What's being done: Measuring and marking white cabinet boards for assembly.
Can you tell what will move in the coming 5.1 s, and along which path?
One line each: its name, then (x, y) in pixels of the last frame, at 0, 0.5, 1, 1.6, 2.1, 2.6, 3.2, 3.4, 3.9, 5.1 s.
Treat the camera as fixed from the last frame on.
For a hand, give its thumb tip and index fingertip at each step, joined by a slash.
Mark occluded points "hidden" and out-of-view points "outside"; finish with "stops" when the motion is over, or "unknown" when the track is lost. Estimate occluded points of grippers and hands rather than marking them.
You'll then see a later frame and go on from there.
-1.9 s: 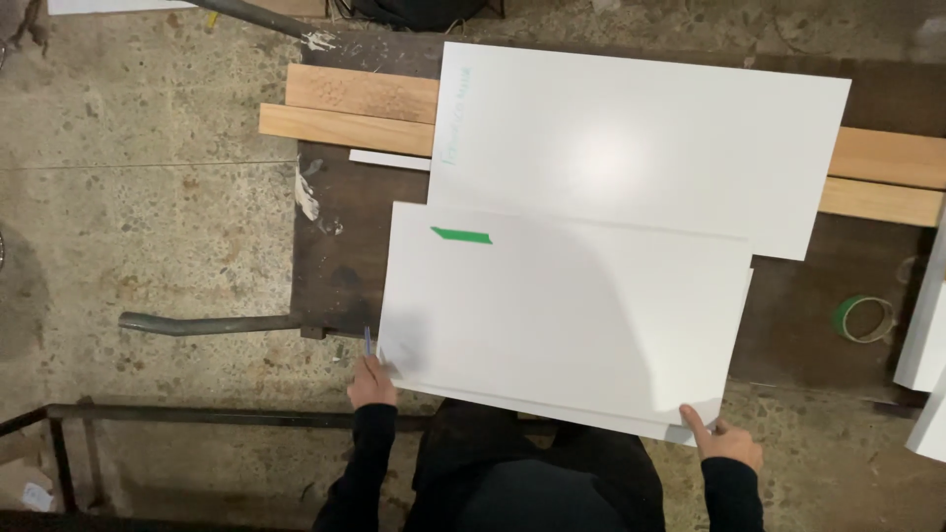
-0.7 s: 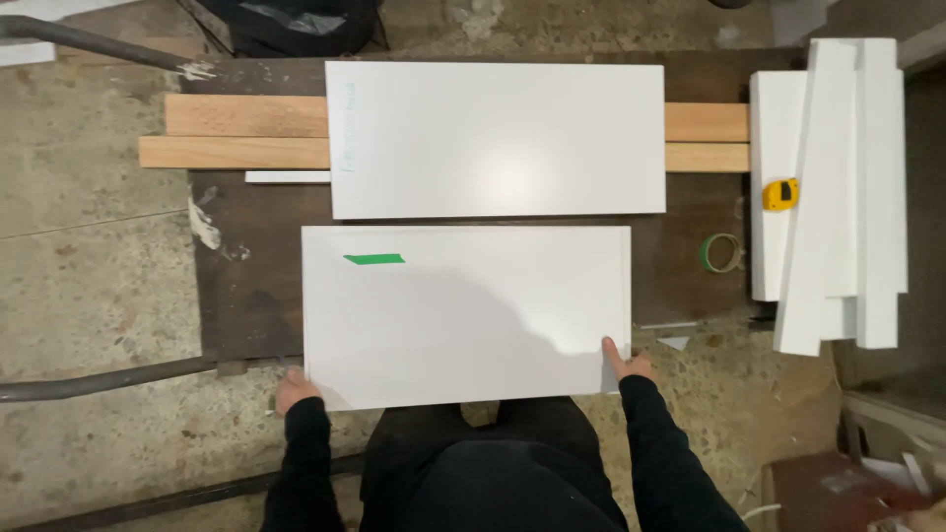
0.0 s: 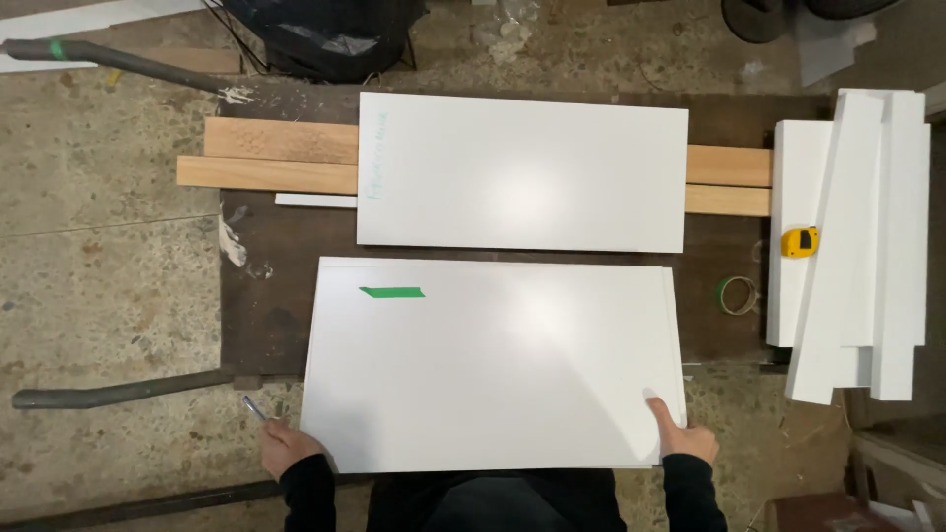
white board with green tape: (494, 365) (525, 231) (510, 223) (537, 207) (544, 198) (523, 229) (532, 213) (534, 191) (528, 185) (529, 182)
plain white board: hidden hidden hidden hidden (534, 131) (519, 156) (525, 136) (525, 115) hidden hidden
blue pen: (256, 409) (310, 273) (318, 270) (446, 242) (452, 247) (444, 336) (457, 331) (468, 312) (472, 297) (468, 301)
left hand: (271, 417)/(283, 419) (320, 276)/(327, 288) (324, 280)/(332, 294) (459, 255)/(448, 258) (462, 258)/(454, 266) (455, 330)/(461, 329) (467, 328)/(481, 329) (475, 314)/(493, 314) (476, 303)/(490, 294) (471, 310)/(495, 304)
right hand: (654, 401)/(671, 432) (667, 263)/(684, 290) (664, 277)/(663, 295) (685, 193)/(699, 186) (667, 150)/(701, 122) (670, 174)/(699, 167) (667, 149)/(708, 129) (666, 120)/(693, 98) (669, 93)/(672, 111) (689, 99)/(686, 115)

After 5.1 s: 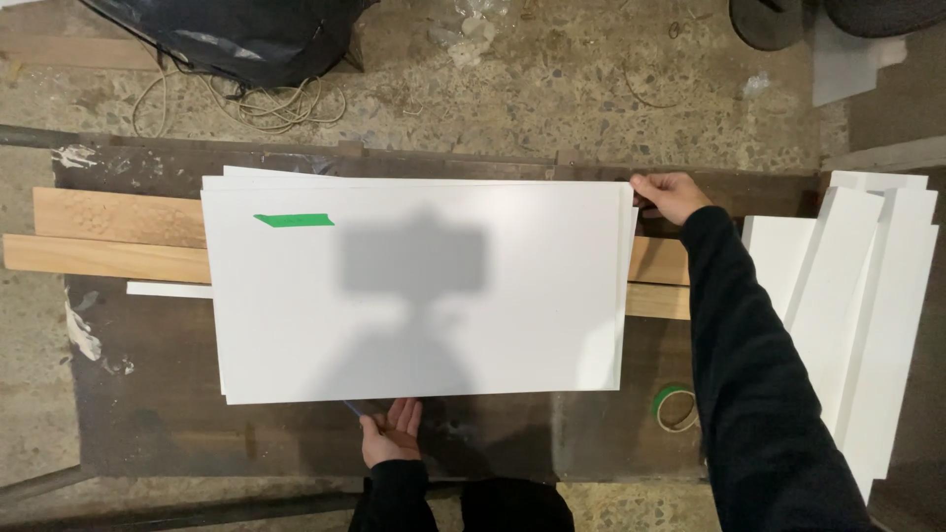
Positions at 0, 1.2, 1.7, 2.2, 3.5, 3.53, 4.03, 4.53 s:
white board with green tape: (417, 291) (419, 289) (419, 289) (419, 289) (423, 286) (420, 287) (408, 291) (414, 333)
blue pen: (355, 409) (296, 438) (246, 433) (244, 456) (214, 343) (213, 342) (202, 350) (199, 385)
left hand: (358, 418)/(386, 414) (302, 448)/(332, 439) (262, 447)/(287, 441) (260, 462)/(285, 458) (225, 353)/(231, 364) (226, 353)/(231, 364) (214, 358)/(227, 373) (208, 396)/(221, 406)
right hand: (634, 178)/(632, 194) (627, 181)/(641, 186) (628, 185)/(641, 170) (624, 187)/(646, 154) (532, 352)/(580, 343) (527, 352)/(570, 345) (563, 360)/(625, 350) (587, 390)/(612, 403)

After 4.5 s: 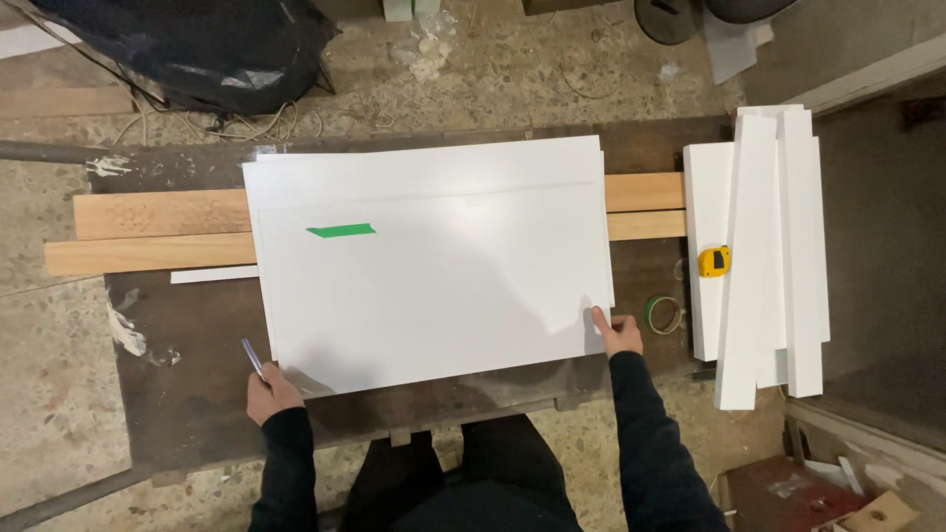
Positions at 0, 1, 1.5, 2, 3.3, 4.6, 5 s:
white board with green tape: (439, 285) (489, 330) hidden hidden (434, 251) (440, 183) (440, 183)
plain white board: (429, 177) (429, 177) (440, 250) (361, 370) (339, 465) (443, 321) (439, 286)
blue pen: (253, 359) (229, 368) (268, 315) (266, 444) outside (217, 388) (236, 364)
left hand: (265, 366)/(273, 379) (253, 358)/(264, 375) (298, 310)/(268, 322) (292, 423)/(291, 459) outside (273, 369)/(239, 406) (279, 350)/(263, 380)
right hand: (591, 314)/(612, 326) (569, 385)/(556, 364) unknown

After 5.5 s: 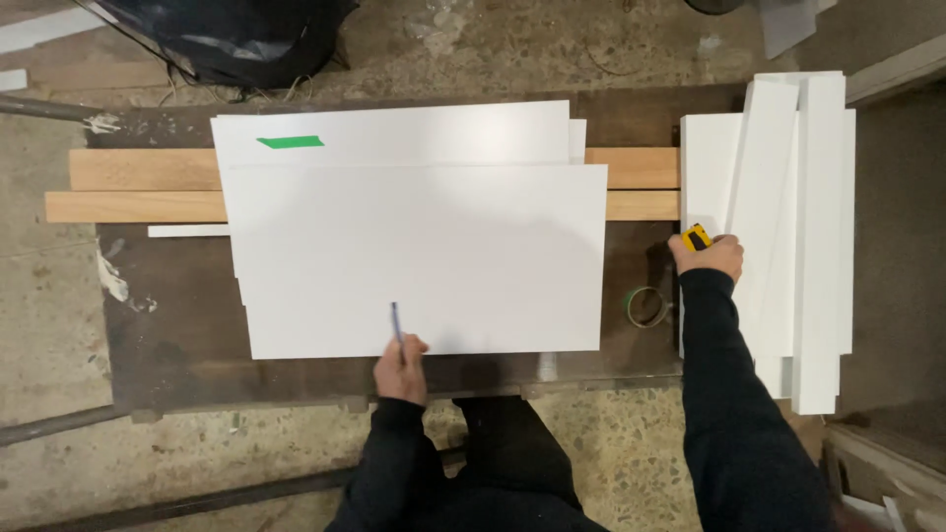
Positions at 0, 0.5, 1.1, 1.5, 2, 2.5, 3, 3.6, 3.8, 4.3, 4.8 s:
blue pen: (398, 327) (446, 324) (336, 301) (250, 295) (236, 320) (378, 335) (391, 337) (389, 345) (386, 348) (383, 351) (372, 350)
yellow tape measure: (696, 239) (470, 358) (443, 342) (532, 323) (568, 317) (655, 319) (664, 317) (670, 317) (673, 317) (675, 317) (652, 369)
left hand: (410, 334)/(419, 342) (456, 343)/(449, 348) (341, 324)/(349, 323) (258, 302)/(255, 308) (253, 331)/(257, 334) (384, 350)/(368, 341) (397, 354)/(379, 344) (394, 360)/(377, 352) (393, 361)/(377, 353) (390, 364)/(375, 358) (402, 344)/(406, 348)
right hand: (671, 240)/(714, 247) (467, 375)/(471, 339) (424, 352)/(454, 339) (529, 324)/(542, 316) (553, 319)/(566, 315) (640, 319)/(656, 313) (652, 318)/(664, 314) (658, 317)/(669, 311) (660, 316)/(672, 310) (663, 315)/(677, 312) (634, 376)/(646, 362)

